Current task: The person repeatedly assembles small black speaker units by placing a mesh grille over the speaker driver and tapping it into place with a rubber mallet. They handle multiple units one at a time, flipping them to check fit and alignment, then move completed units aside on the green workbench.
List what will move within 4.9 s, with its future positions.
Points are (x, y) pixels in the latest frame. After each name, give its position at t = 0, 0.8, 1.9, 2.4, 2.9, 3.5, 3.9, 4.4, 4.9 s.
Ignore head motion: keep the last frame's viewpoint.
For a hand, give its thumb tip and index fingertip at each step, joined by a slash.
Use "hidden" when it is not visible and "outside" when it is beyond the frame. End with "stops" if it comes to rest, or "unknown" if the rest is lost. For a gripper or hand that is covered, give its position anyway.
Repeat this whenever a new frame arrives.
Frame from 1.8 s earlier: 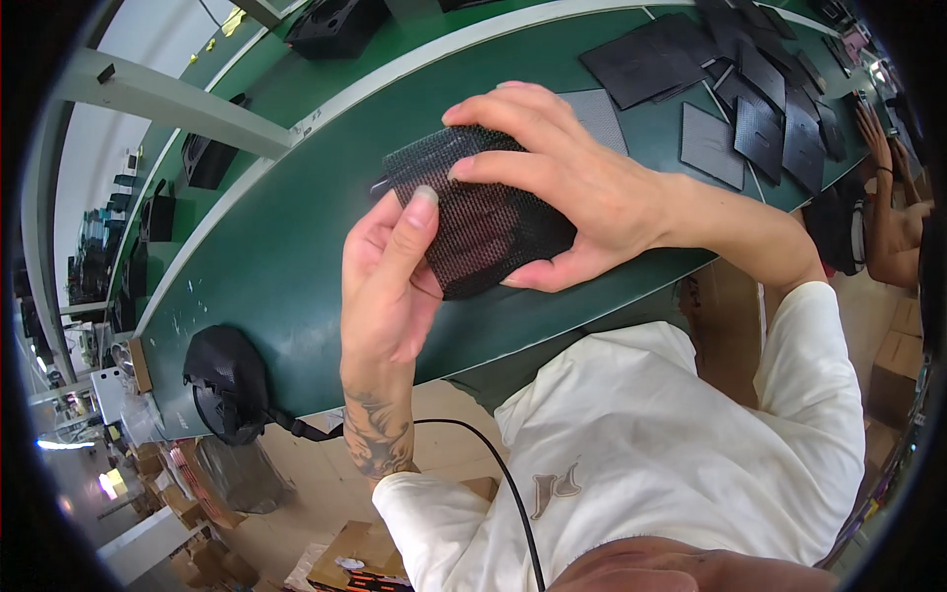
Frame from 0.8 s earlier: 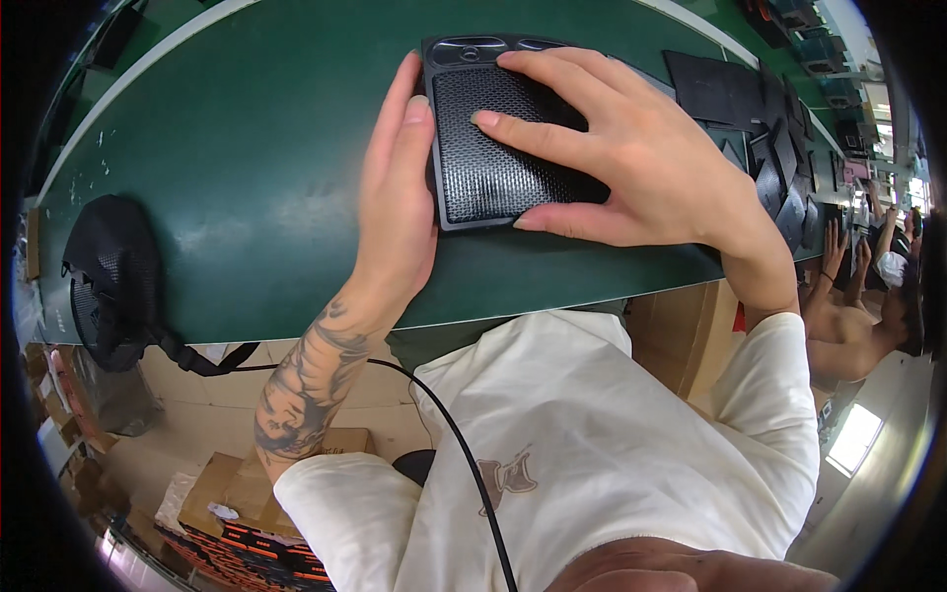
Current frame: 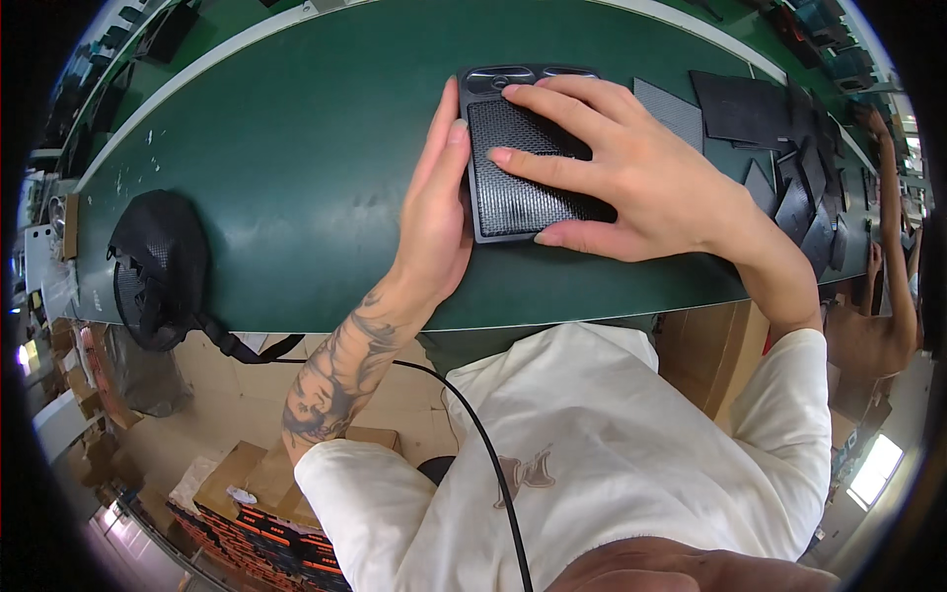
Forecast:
black speaker unit: (533, 151) (528, 144) (510, 142) (553, 168) (558, 180) (553, 187) (548, 178) (555, 168) (559, 176)
black mesh grille: (533, 166) (531, 163) hidden (598, 219) (591, 226) (584, 235) (572, 215) (579, 207) (583, 215)
left hand: (454, 124)/(469, 84) (461, 116)/(458, 78) (538, 224)/(469, 155) (474, 258)/(351, 144) (568, 233)/(398, 86) (538, 242)/(480, 137) (527, 219)/(495, 156) (544, 224)/(502, 142) (537, 221)/(480, 109)
right hand: (553, 228)/(512, 160) (552, 216)/(505, 153) (572, 202)/(569, 82) (612, 241)/(627, 141) (604, 237)/(634, 133) (595, 250)/(617, 170) (593, 236)/(606, 168) (603, 209)/(618, 169) (604, 219)/(605, 149)

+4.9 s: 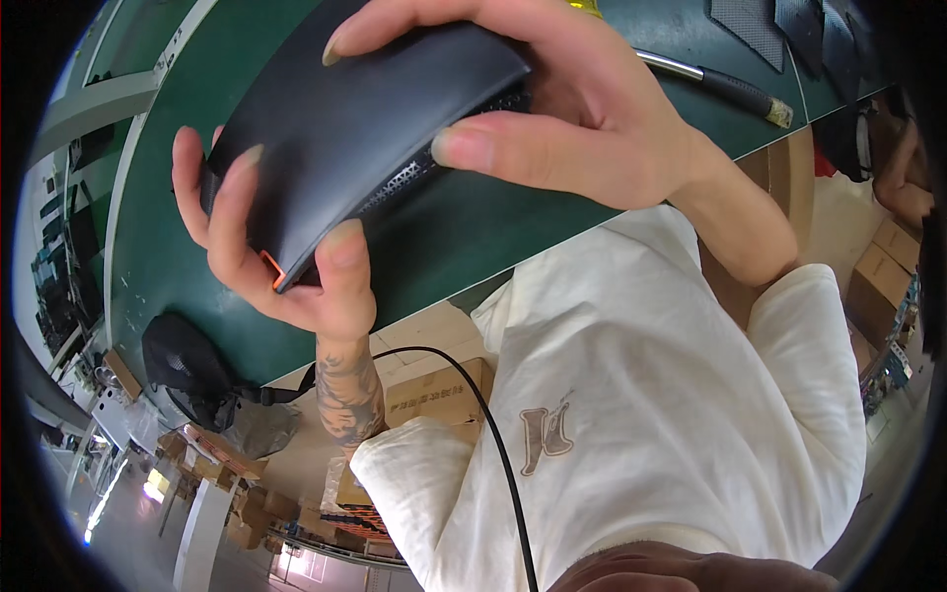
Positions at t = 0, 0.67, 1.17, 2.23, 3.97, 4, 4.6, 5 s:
black speaker unit: (367, 133) (363, 131) (363, 108) (345, 126) (374, 112) (368, 112) (356, 116) (353, 116)
black mesh grille: (402, 178) (417, 166) (442, 134) (396, 163) (432, 135) (427, 136) (421, 174) (412, 164)
yellow-tipped rubber mallet: (681, 68) (681, 68) (628, 51) (514, 94) (670, 94) stops
left hand: (345, 230)/(219, 161) (339, 208)/(237, 155) (363, 185)/(259, 133) (379, 165)/(270, 123) (348, 196)/(209, 153) (344, 196)/(183, 165) (341, 219)/(151, 194) (345, 198)/(154, 170)
right hand: (440, 162)/(362, 77) (499, 131)/outside (641, 68)/(620, 30) (617, 117)/(577, 39) (652, 97)/(636, 27) (640, 88)/outside (445, 111)/outside (434, 122)/outside

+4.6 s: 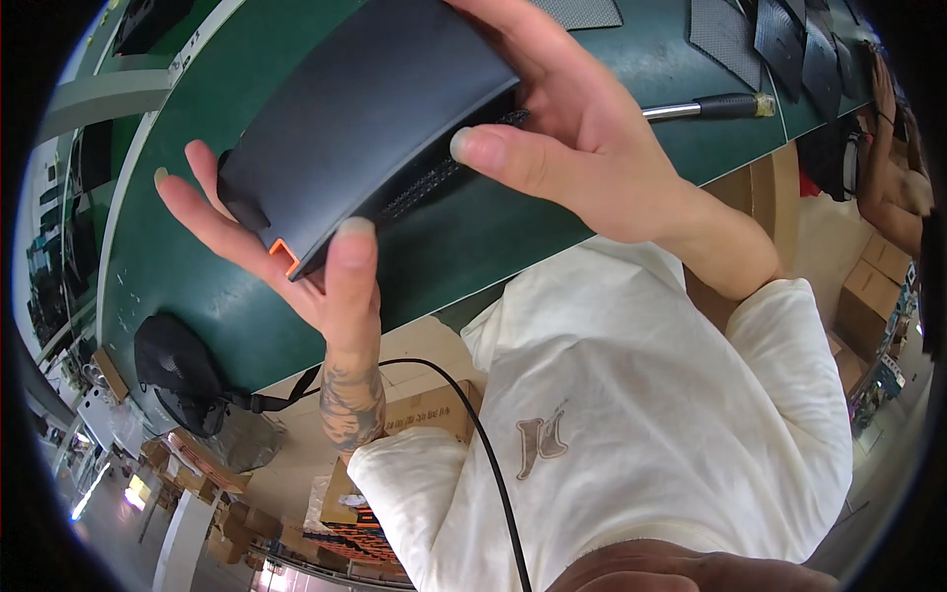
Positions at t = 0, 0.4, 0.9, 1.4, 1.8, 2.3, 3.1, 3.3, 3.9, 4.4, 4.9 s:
black speaker unit: (373, 130) (369, 130) (378, 138) (374, 136) (378, 141) (349, 148) (356, 143) (327, 150) (379, 130) (367, 122) (369, 124)
black mesh grille: (426, 185) (419, 176) (414, 167) (440, 163) (455, 159) (405, 185) (426, 165) (430, 160) (443, 145) (419, 152) (390, 130)
yellow-tipped rubber mallet: (669, 111) (669, 111) (669, 111) (669, 111) (641, 119) (584, 79) (456, 61) (479, 62) (659, 108) (760, 106) (760, 106)
left hand: (353, 222)/(169, 184) (356, 203)/(175, 161) (369, 198)/(184, 154) (360, 209)/(152, 189) (375, 210)/(158, 182) (376, 200)/(162, 174) (374, 194)/(165, 170) (378, 196)/(163, 173) (373, 200)/(245, 131) (360, 201)/(254, 145) (283, 153)/(247, 105)
right hand: (451, 130)/outside (440, 139)/outside (432, 178)/outside (502, 173)/outside (662, 128)/(637, 101) (711, 121)/(640, 94) (733, 137)/outside (723, 163)/(626, 11) (677, 116)/(652, 91) (487, 130)/outside (417, 91)/(373, 6)

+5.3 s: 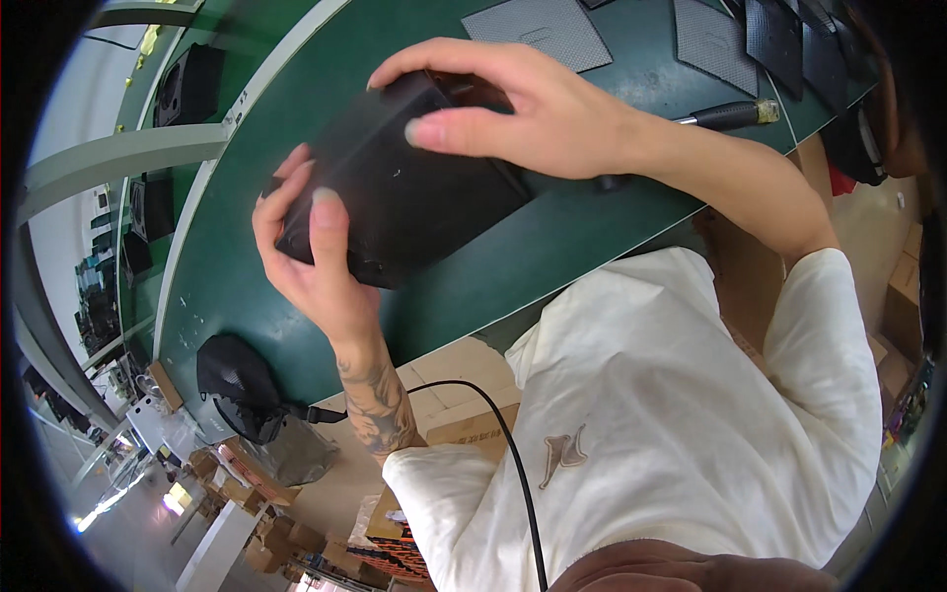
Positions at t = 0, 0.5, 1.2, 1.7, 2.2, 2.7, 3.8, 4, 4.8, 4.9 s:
black speaker unit: (402, 181) (386, 172) (394, 172) (399, 164) (404, 185) (363, 188) (373, 159) (373, 156) (402, 167) (406, 171)
black mesh grille: (408, 175) (397, 164) (407, 163) (404, 154) (410, 169) (368, 172) (384, 149) (384, 148) (418, 162) (422, 166)
yellow-tipped rubber mallet: (688, 124) (688, 124) (402, 69) (479, 127) (360, 197) (300, 129) (309, 73) (243, 85) outside (685, 60)
left hand: (324, 192)/(303, 166) (296, 157)/(282, 141) (379, 194)/(348, 132) (381, 183)/(351, 129) (290, 173)/(297, 102) (325, 238)/(312, 194) (383, 248)/(401, 218) (383, 251)/(405, 221) (417, 301)/(430, 260) (415, 296)/(433, 261)
right hand: (414, 142)/(383, 92) (643, 131)/(601, 84) (466, 37)/(453, 36) (560, 122)/(490, 91) (462, 180)/(401, 152) (375, 44)/(356, 36) (347, 35)/(360, 35) (312, 8)/(343, 12) outside (705, 49)/(670, 32)

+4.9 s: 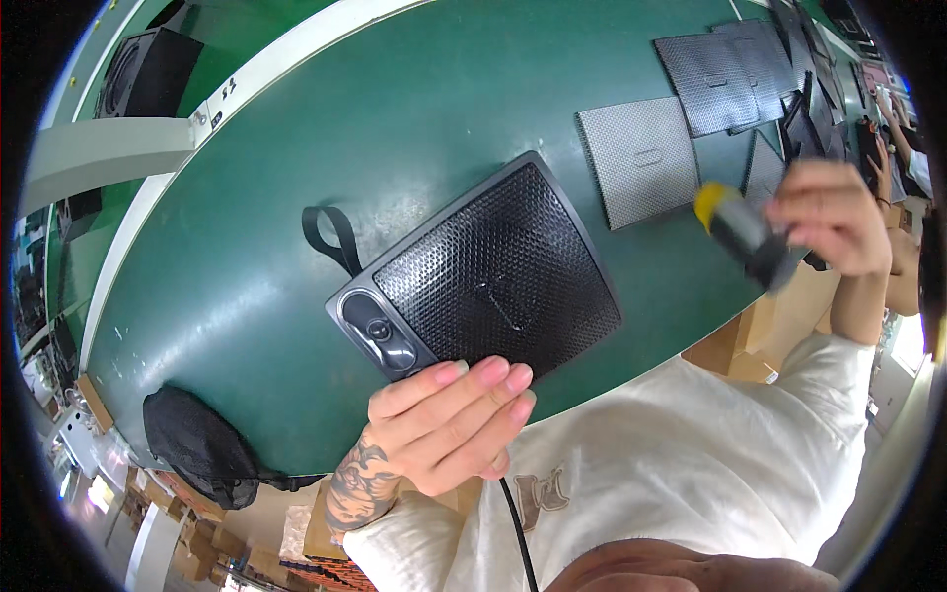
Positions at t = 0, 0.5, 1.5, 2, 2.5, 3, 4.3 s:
black speaker unit: (473, 278) (476, 294) (495, 266) (501, 271) (684, 458) hidden hidden
yellow-tipped rubber mallet: (762, 237) (704, 255) (702, 261) (693, 262) (705, 282) (719, 306) (719, 306)
left hand: (498, 437)/(511, 397) (442, 459)/(448, 404) (480, 326)/(483, 197) (487, 329)/(477, 206) (377, 399)/(434, 222) (435, 148)/(449, 109) (248, 308)/(279, 221)
right hand: (787, 248)/(768, 219) (721, 268)/(718, 249) (700, 263)/(701, 244) (680, 269)/(680, 242) (684, 427)/(758, 442) unknown

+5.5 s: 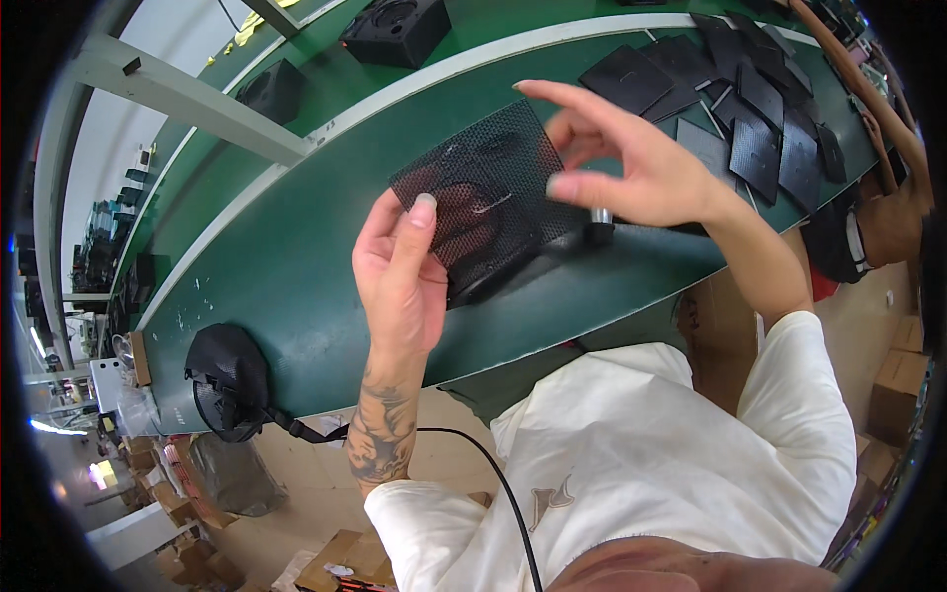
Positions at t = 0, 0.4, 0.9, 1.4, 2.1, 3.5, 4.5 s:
black speaker unit: (488, 244) (488, 244) (488, 244) (488, 244) (458, 226) (466, 239) (467, 271)
black mesh grille: (488, 200) (481, 224) (478, 236) (470, 225) (497, 222) (506, 219) (494, 237)
left hand: (418, 204)/(432, 167) (430, 204)/(438, 175) (417, 219)/(437, 193) (351, 239)/(390, 191) (397, 243)/(399, 204) (384, 200)/(398, 176) (380, 210)/(396, 179)
right hand: (560, 195)/(525, 86) (550, 272)/(459, 148) (526, 279)/(441, 209) (510, 274)/(420, 212) (506, 269)/(446, 237) (497, 280)/(425, 252) (482, 280)/(405, 220)

